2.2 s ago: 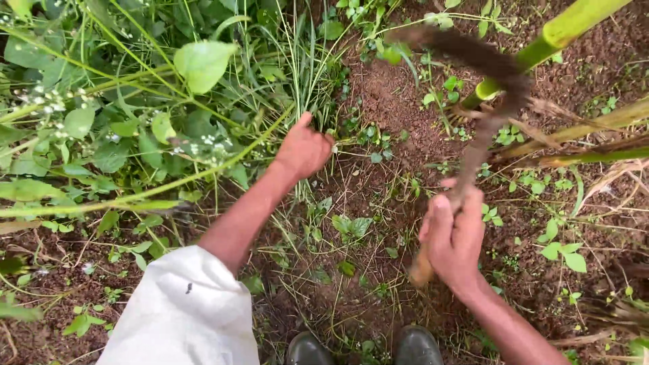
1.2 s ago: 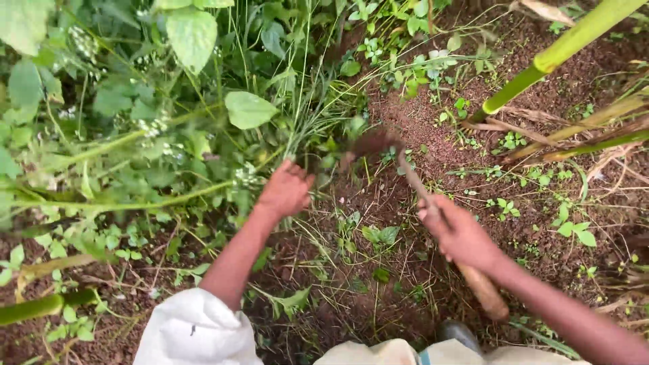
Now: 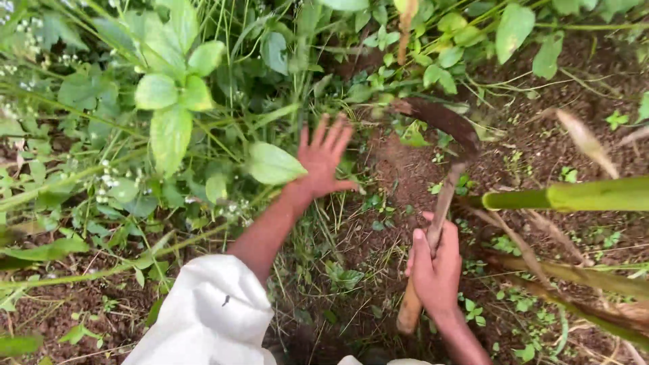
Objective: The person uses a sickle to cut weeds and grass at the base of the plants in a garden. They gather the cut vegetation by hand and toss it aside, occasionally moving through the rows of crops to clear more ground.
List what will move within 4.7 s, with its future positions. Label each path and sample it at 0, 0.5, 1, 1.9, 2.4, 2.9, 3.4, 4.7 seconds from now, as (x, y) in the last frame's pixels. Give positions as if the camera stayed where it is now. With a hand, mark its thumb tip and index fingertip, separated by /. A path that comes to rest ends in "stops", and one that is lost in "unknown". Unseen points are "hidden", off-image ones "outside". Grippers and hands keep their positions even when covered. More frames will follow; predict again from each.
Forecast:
curved sickle with wooden handle: (447, 195) (517, 187) (440, 187) (410, 212) (361, 242) (412, 206) (371, 211) (349, 208)
bunch of leafy weeds and grass: (296, 162) (291, 142) (294, 147) (265, 165) (253, 172) (277, 181) (280, 163) (290, 158)
left hand: (363, 189)/(354, 127) (310, 168)/(319, 155) (300, 170)/(306, 165) (274, 190)/(288, 183) (285, 207)/(287, 175) (353, 196)/(351, 149) (300, 174)/(308, 146) (315, 175)/(311, 174)
right hand: (418, 235)/(422, 220) (435, 204)/(444, 188) (383, 221)/(384, 206) (371, 251)/(372, 242) (350, 280)/(348, 266) (386, 244)/(394, 218) (360, 243)/(366, 221) (342, 237)/(346, 216)

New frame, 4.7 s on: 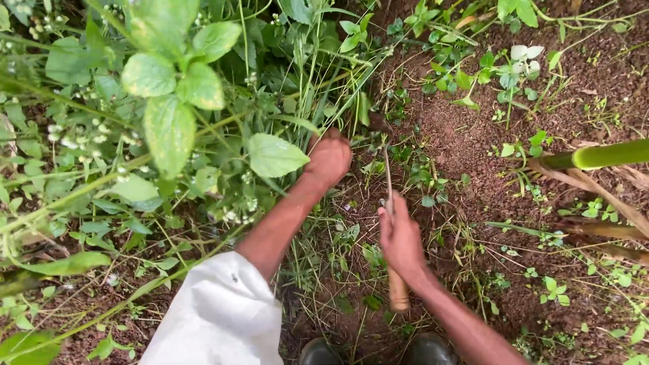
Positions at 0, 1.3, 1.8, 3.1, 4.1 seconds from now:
curved sickle with wooden handle: (389, 188) (453, 175) (425, 187) (465, 123) (428, 170)
bunch of leafy weeds and grass: (314, 137) (308, 145) (300, 146) (300, 108) (245, 139)
left hand: (341, 154)/(336, 155) (329, 164)/(325, 165) (328, 167)/(321, 163) (345, 96)/(333, 89) (289, 145)/(276, 137)
right hand: (385, 221)/(387, 197) (412, 227)/(423, 200) (400, 235)/(409, 206) (448, 178)/(449, 158) (412, 217)/(412, 203)

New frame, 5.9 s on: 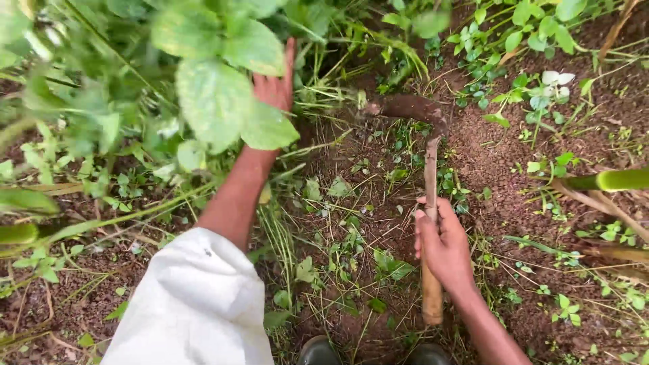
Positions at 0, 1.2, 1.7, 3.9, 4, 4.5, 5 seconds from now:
curved sickle with wooden handle: (431, 180) (394, 141) (379, 158) (409, 184) (366, 175) (406, 189) (432, 242)
bunch of leafy weeds and grass: (262, 106) (288, 127) (295, 133) (264, 196) (289, 212) (271, 180) (316, 146)
left hand: (271, 96)/(292, 50) (337, 144)/(323, 130) (339, 148)/(324, 140) (260, 221)/(280, 203) (295, 256)/(305, 232) (333, 206)/(321, 183) (323, 138)/(324, 136)
right hand: (422, 218)/(418, 205) (390, 167)/(387, 169) (377, 177)/(375, 178) (400, 225)/(395, 218) (366, 200)/(368, 196) (421, 224)/(413, 211) (437, 274)/(429, 278)

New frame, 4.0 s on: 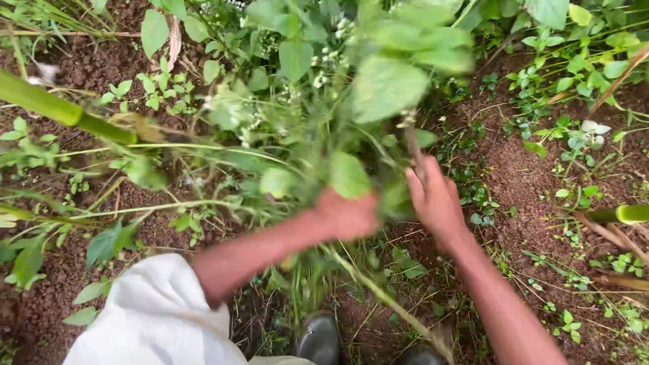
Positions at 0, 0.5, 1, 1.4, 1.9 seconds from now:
curved sickle with wooden handle: (417, 160) (445, 184) (456, 238) (518, 270) (541, 323)
bunch of leafy weeds and grass: (335, 185) (344, 140) (371, 136) (362, 195) (415, 187)
left hand: (330, 223)/(343, 206) (392, 169)/(385, 151) (380, 129)/(381, 128) (327, 250)/(353, 227) (356, 192)/(396, 178)
right hand: (413, 180)/(414, 179) (452, 215)/(445, 206) (454, 266)/(446, 269) (493, 301)/(489, 294) (523, 349)/(517, 338)

